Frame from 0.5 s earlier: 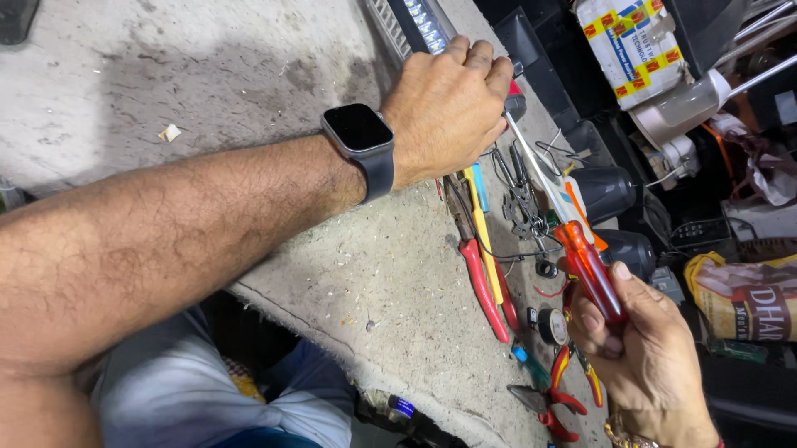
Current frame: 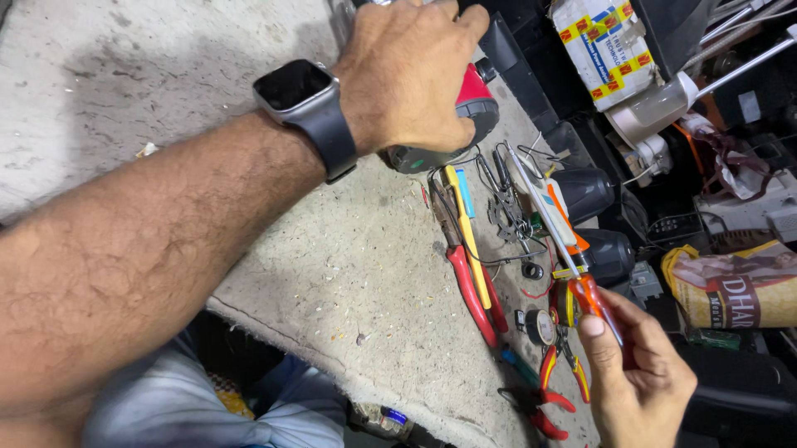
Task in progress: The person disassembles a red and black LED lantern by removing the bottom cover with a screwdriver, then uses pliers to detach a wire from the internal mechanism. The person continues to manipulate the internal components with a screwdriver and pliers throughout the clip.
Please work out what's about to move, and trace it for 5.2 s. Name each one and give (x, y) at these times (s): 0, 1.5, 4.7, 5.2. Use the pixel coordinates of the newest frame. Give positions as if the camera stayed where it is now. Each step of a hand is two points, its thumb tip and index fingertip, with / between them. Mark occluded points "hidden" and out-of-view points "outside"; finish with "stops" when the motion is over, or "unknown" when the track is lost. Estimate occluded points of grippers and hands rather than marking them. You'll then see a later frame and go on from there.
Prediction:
red and black LED lantern: (433, 87) (430, 84) hidden (453, 111)
large screwdriver with translucent red-orange handle: (577, 276) (485, 277) (524, 225) (524, 225)
left hand: (463, 119)/(460, 35) (472, 130)/(458, 63) unknown
right hand: (590, 317)/(601, 292) (496, 315)/(513, 290) (570, 330)/(551, 312) (633, 332)/(625, 323)

